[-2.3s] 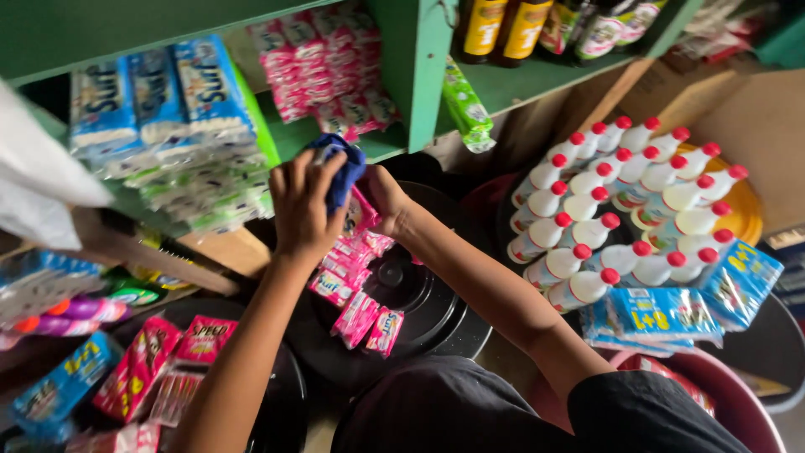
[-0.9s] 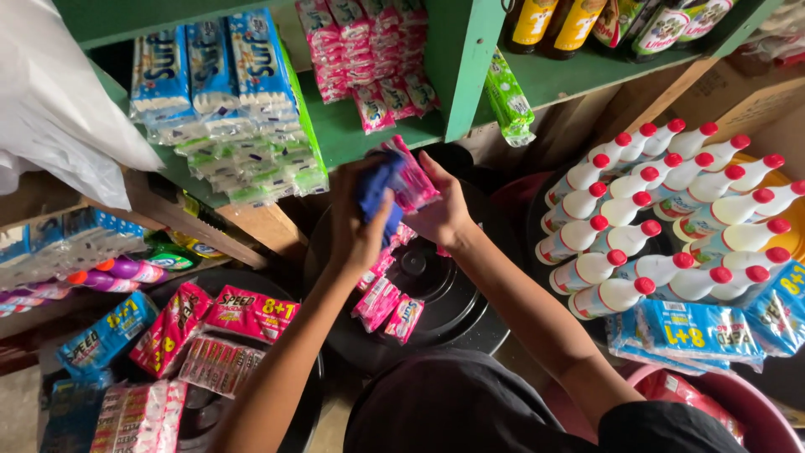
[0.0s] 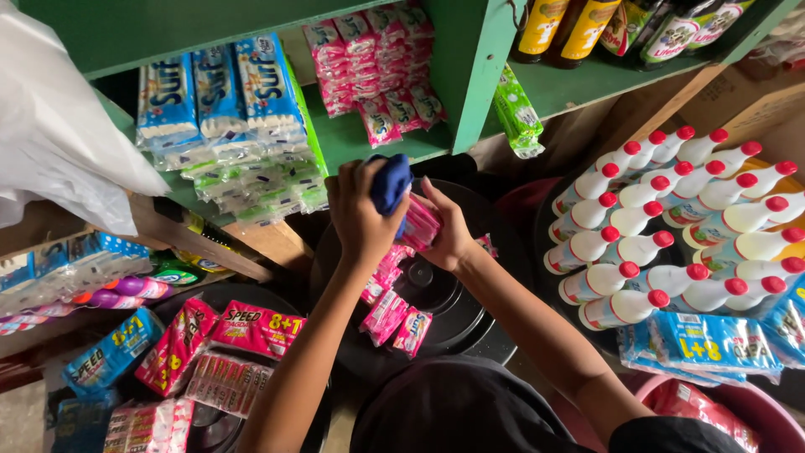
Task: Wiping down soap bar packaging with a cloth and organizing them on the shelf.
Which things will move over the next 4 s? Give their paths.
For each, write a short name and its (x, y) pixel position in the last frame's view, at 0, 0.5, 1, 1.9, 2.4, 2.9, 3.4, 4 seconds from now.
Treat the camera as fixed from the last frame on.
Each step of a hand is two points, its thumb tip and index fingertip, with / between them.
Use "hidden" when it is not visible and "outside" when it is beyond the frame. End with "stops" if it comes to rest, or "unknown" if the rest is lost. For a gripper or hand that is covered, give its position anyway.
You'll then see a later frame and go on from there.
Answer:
blue cloth: (391, 185) (375, 219) (342, 236) (370, 204) (359, 233) (365, 255) (380, 265) (385, 312)
pink Surf soap bar: (420, 221) (411, 223) (381, 182) (344, 132) (337, 127) (342, 111) (345, 115) (370, 116)
pink Surf soap bar: (484, 245) (484, 245) (484, 245) (484, 245) (484, 245) (484, 245) (484, 245) (466, 235)
left hand: (415, 196)/(395, 166) (385, 205)/(375, 208) (338, 213)/(330, 223) (380, 191)/(364, 194) (366, 214)/(352, 222) (370, 235)/(354, 248) (383, 245)/(371, 253) (386, 303)/(380, 303)
right hand: (430, 181)/(402, 197) (418, 204)/(410, 214) (391, 211)/(401, 209) (356, 135)/(351, 119) (360, 169)/(351, 161) (364, 147)/(352, 134) (361, 165)/(358, 139) (465, 256)/(474, 226)

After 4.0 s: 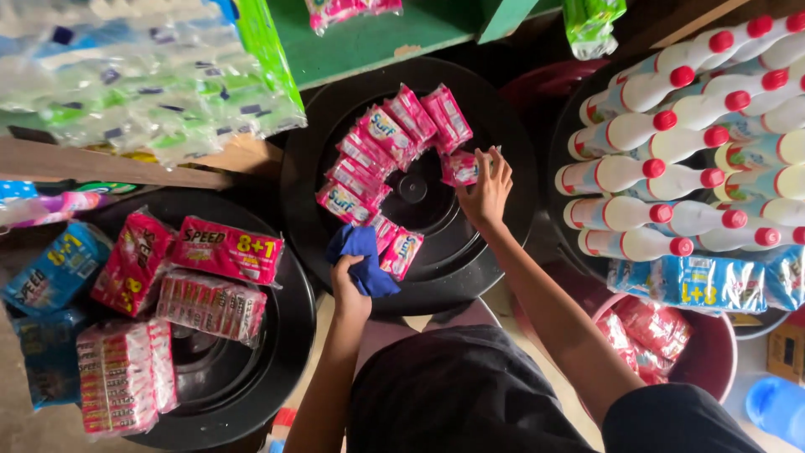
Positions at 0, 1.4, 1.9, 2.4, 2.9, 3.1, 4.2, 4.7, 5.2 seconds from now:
blue cloth: (361, 258) (503, 217) (439, 182) (411, 198) (470, 187) (487, 185) (468, 158) (415, 179) (474, 187)
pink Surf soap bar: (463, 167) (458, 182) (471, 229) (462, 181) (423, 157) (413, 172) (403, 135) (448, 132) (488, 182)
left hand: (362, 249)/(354, 245) (491, 249)/(527, 211) (451, 219)/(456, 186) (470, 209)/(432, 173) (484, 222)/(499, 177) (483, 216)/(513, 173) (471, 190)/(493, 148) (449, 180)/(431, 156) (480, 195)/(503, 148)
right hand: (457, 184)/(472, 148) (475, 159)/(459, 171) (451, 166)/(440, 185) (480, 140)/(459, 141) (501, 147)/(455, 162) (498, 140)/(457, 159) (482, 121)/(448, 121) (492, 99)/(453, 121) (515, 114)/(448, 108)

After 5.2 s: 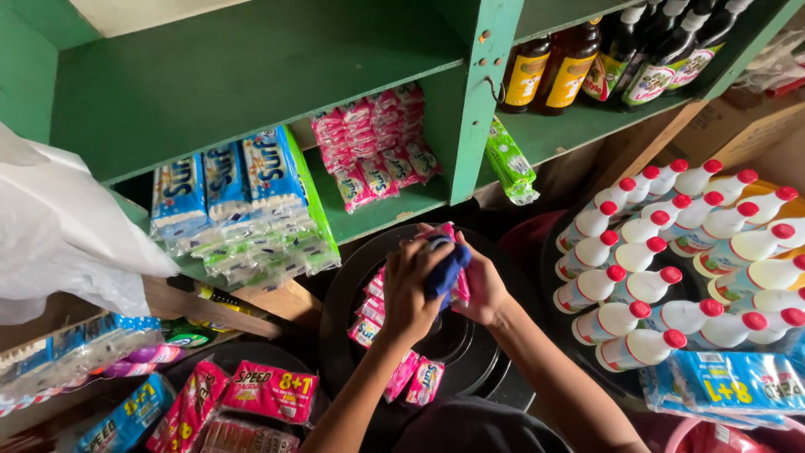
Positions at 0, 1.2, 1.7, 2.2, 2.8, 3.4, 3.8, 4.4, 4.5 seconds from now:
blue cloth: (444, 268) (380, 274) (376, 285) (386, 296) (390, 347) (418, 377) (465, 309) (490, 333) (469, 308)
pink Surf soap bar: (454, 267) (415, 175) (410, 163) (420, 168) stops
pink Surf soap bar: (499, 300) (499, 300) (499, 300) (499, 300) (470, 299) (479, 292) (487, 315) (447, 296) (442, 282)
left hand: (450, 274)/(453, 243) (371, 261)/(373, 261) (369, 267)/(372, 268) (377, 282)/(382, 283) (380, 334)/(385, 334) (401, 361)/(403, 360) (475, 325)/(469, 301) (478, 369)/(501, 331) (464, 342)/(479, 308)
right hand: (458, 228)/(424, 231) (406, 195)/(425, 187) (404, 190)/(414, 177) (405, 212)/(405, 193) (480, 316)/(483, 292) (481, 304)/(489, 277) (501, 267)/(469, 267) (460, 270)/(446, 280) (454, 273)/(439, 285)

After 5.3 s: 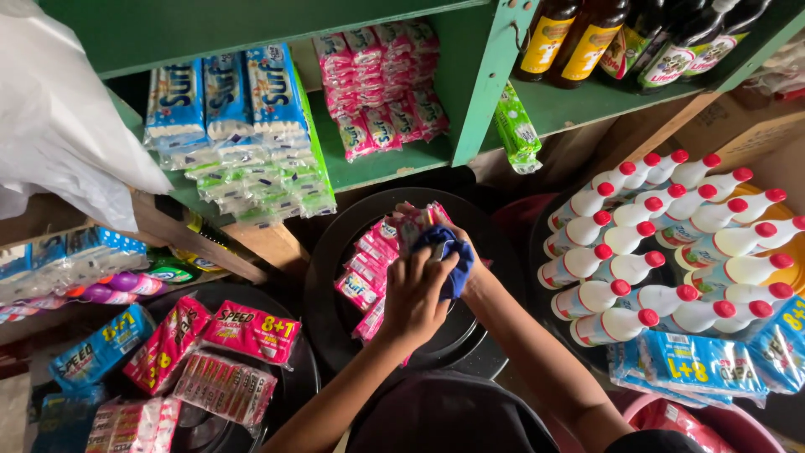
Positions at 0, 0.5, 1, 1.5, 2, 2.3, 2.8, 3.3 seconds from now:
blue cloth: (448, 259) (446, 235) (407, 235) (473, 269) (434, 239) (398, 249) (375, 215) (386, 197)
pink Surf soap bar: (416, 226) (417, 208) (440, 222) (434, 227) (457, 257) (412, 232) (408, 206) (421, 155)
left hand: (448, 290)/(455, 249) (452, 259)/(454, 225) (437, 239)/(410, 223) (470, 300)/(474, 254) (442, 265)/(437, 234) (418, 237)/(395, 235) (404, 204)/(382, 203) (400, 184)/(376, 175)
right hand: (434, 202)/(420, 218) (443, 191)/(417, 204) (431, 207)/(434, 197) (464, 222)/(423, 226) (458, 216)/(434, 236) (416, 231)/(412, 224) (412, 226)/(417, 216) (428, 167)/(428, 160)

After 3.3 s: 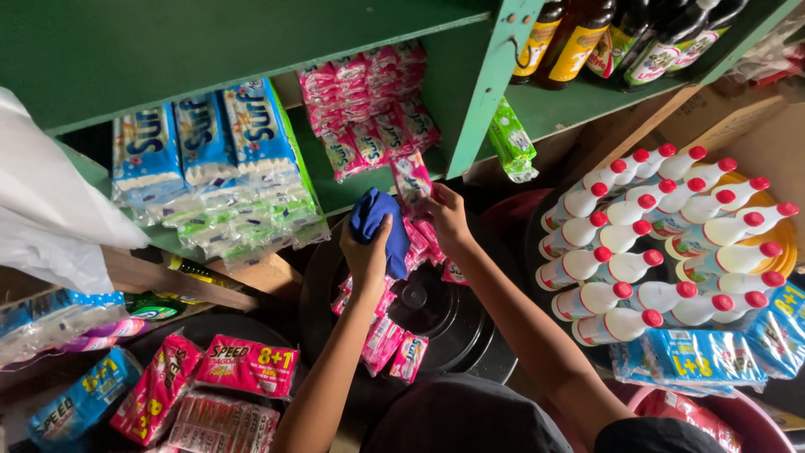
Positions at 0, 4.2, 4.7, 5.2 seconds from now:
pink Surf soap bar: (413, 182) (400, 136) stops

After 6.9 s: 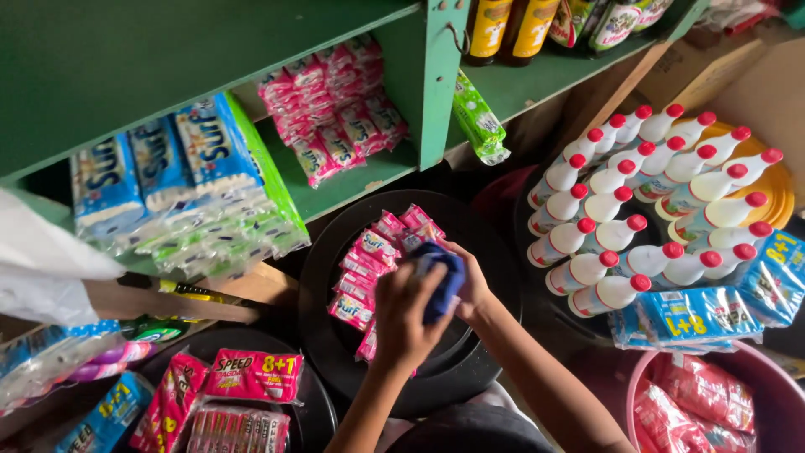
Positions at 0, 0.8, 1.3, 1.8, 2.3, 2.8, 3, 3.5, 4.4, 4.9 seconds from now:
blue cloth: (439, 278) (416, 220) (385, 231) (446, 264) (455, 265) (422, 237) (403, 226) (415, 219) (437, 252) (445, 274)
pink Surf soap bar: (428, 245) (416, 248) (418, 258) (411, 220) (398, 234) (430, 266) (425, 266) (431, 262) (429, 247) (418, 232)
left hand: (452, 299)/(441, 268) (430, 266)/(427, 222) (418, 247)/(392, 217) (435, 266)/(443, 244) (457, 293)/(463, 252) (431, 263)/(433, 228) (420, 245)/(411, 213) (427, 243)/(424, 214) (439, 263)/(447, 238) (433, 293)/(454, 261)
right hand: (445, 235)/(424, 240) (441, 200)/(411, 235) (430, 203)/(411, 233) (433, 196)/(409, 203) (443, 191)/(382, 195) (444, 201)/(386, 213) (441, 199)/(390, 212) (444, 200)/(401, 211) (456, 194)/(397, 209) (454, 196)/(400, 216)

